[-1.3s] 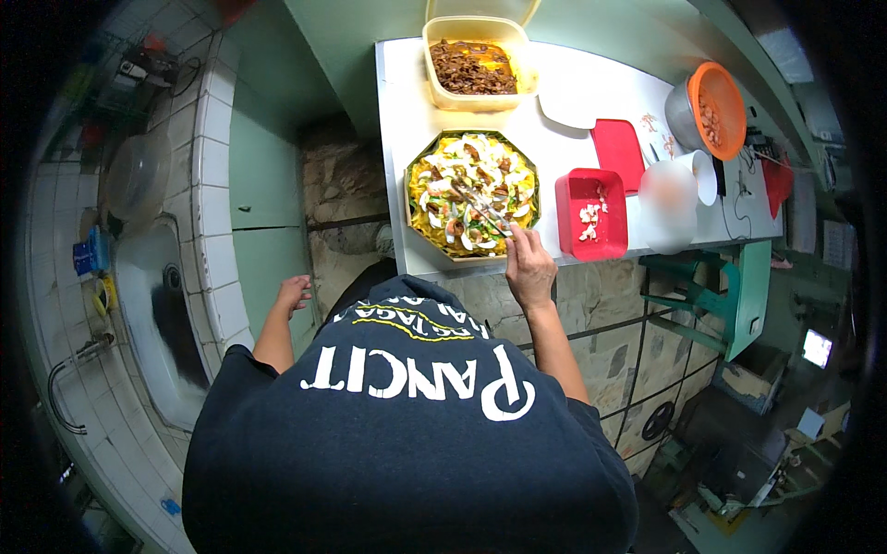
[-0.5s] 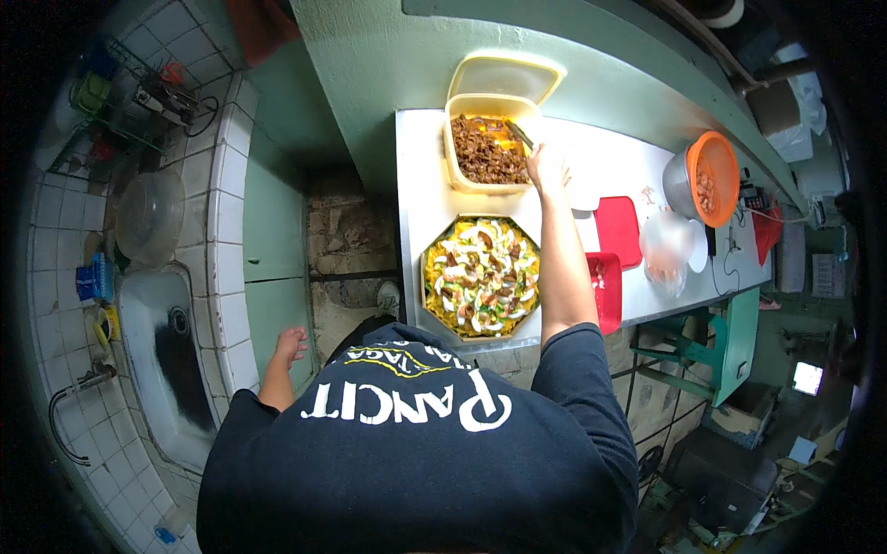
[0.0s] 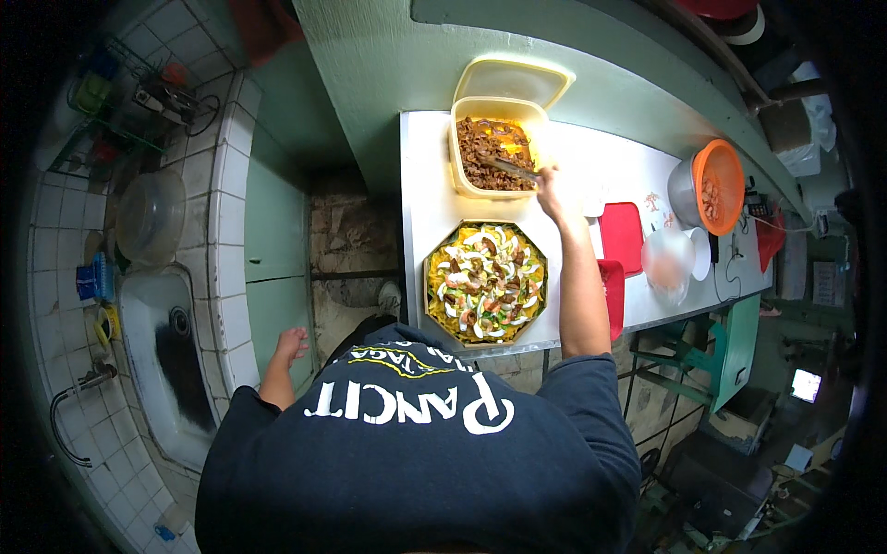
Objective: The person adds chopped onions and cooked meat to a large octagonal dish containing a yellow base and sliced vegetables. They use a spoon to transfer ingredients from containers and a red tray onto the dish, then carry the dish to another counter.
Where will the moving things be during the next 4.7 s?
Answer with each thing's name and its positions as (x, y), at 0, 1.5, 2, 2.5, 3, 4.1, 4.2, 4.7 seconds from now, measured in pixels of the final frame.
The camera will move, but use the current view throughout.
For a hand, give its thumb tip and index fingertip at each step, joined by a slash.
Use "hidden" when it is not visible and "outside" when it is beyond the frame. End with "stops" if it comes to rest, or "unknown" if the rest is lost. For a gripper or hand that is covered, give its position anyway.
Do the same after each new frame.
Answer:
metal tongs: (513, 169) (540, 173) (579, 276) (535, 341) (508, 321) (512, 323) stops
left hand: (303, 328)/(305, 328) (304, 332)/(308, 330) (310, 330)/(312, 330) (320, 329)/(322, 329) (315, 348)/(317, 347) (315, 342)/(317, 341) stops
right hand: (537, 174)/(541, 174) (559, 190)/(559, 188) (603, 315)/(602, 306) (560, 366)/(559, 359) (536, 342)/(536, 333) (539, 341)/(540, 334) (538, 341)/(539, 334) (544, 336)/(545, 331)

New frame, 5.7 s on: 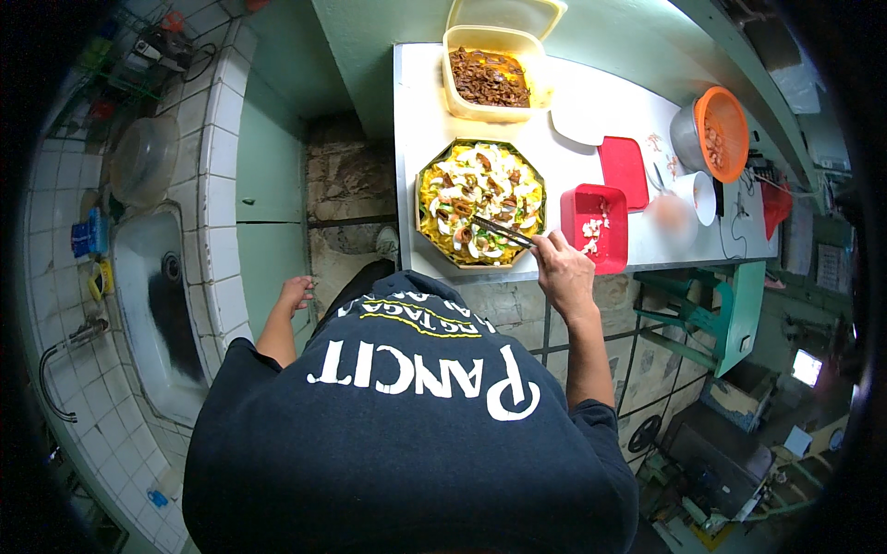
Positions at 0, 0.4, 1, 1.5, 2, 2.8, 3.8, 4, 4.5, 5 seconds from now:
metal tongs: (506, 231) (510, 228) (510, 91) (546, 112) (558, 219) (514, 100) (540, 178) (547, 122) (520, 102) (522, 102)
right hand: (535, 250)/(539, 244) (540, 247)/(542, 241) (531, 108)/(533, 110) (581, 143)/(577, 136) (579, 247)/(576, 241) (532, 107)/(536, 109) (566, 196)/(565, 195) (569, 138)/(570, 139) (539, 107)/(545, 110) (538, 108)/(543, 108)

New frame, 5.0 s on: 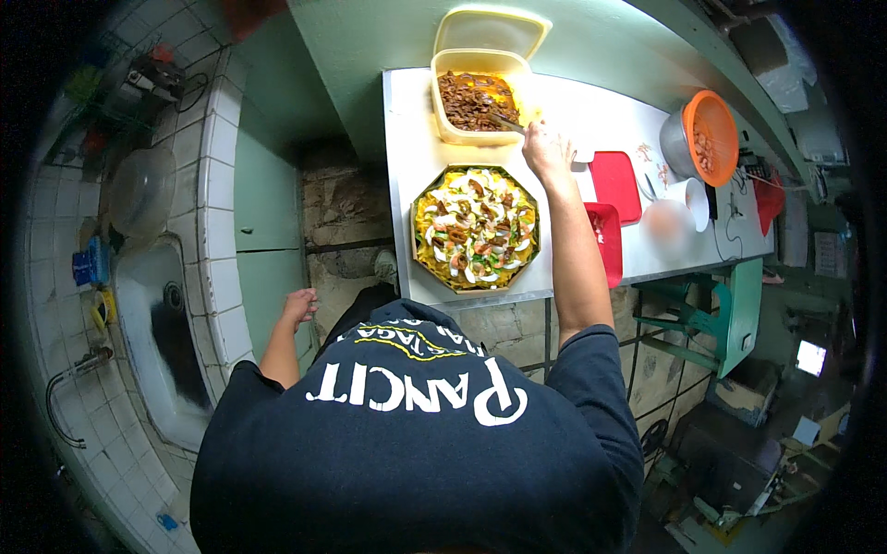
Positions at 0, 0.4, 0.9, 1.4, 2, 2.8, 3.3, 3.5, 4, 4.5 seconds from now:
metal tongs: (511, 125) (536, 127) (559, 262) (543, 276) (537, 276) (530, 287) (539, 291) (537, 291) (543, 286) (567, 252)
pale yellow container lid: (492, 33) (492, 33) (492, 33) (492, 33) (492, 33) (488, 41) (495, 38) (496, 38) (487, 31) (501, 100)
left hand: (311, 292)/(315, 291) (302, 333)/(304, 333) (311, 290)/(312, 291) (316, 336)/(318, 337) (310, 224)/(308, 227) (446, 24)/(448, 9) (486, 8)/outside (485, 18)/(478, 7) (467, 16)/(466, 5) (472, 138)/(476, 130)
right hand: (527, 130)/(532, 130) (559, 137)/(562, 139) (581, 299)/(585, 288) (569, 306)/(573, 294) (564, 304)/(563, 297) (554, 314)/(551, 308) (558, 320)/(557, 314) (555, 319)/(555, 314) (562, 318)/(560, 310) (592, 286)/(589, 279)

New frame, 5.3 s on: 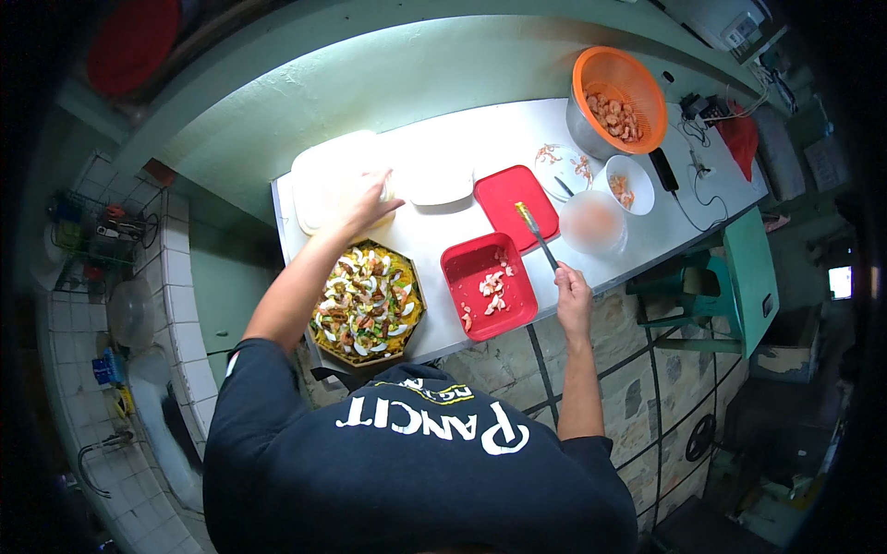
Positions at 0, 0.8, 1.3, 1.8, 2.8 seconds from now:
metal tongs: (541, 240) (449, 173) (455, 182) hidden hidden
octagonal dish of noodles: (364, 302) (364, 302) (368, 302) (392, 348) (508, 408)
pale yellow container lid: (341, 177) (331, 178) (316, 194) (316, 194) hidden
left hand: (396, 193)/(392, 173) (358, 193)/(355, 171) (310, 302)/(323, 309) (329, 294)/(350, 293) (541, 351)/(538, 369)
right hand: (559, 269)/(556, 262) (456, 194)/(461, 176) (430, 271)/(415, 278) (467, 378)/(457, 360) (496, 476)/(505, 464)

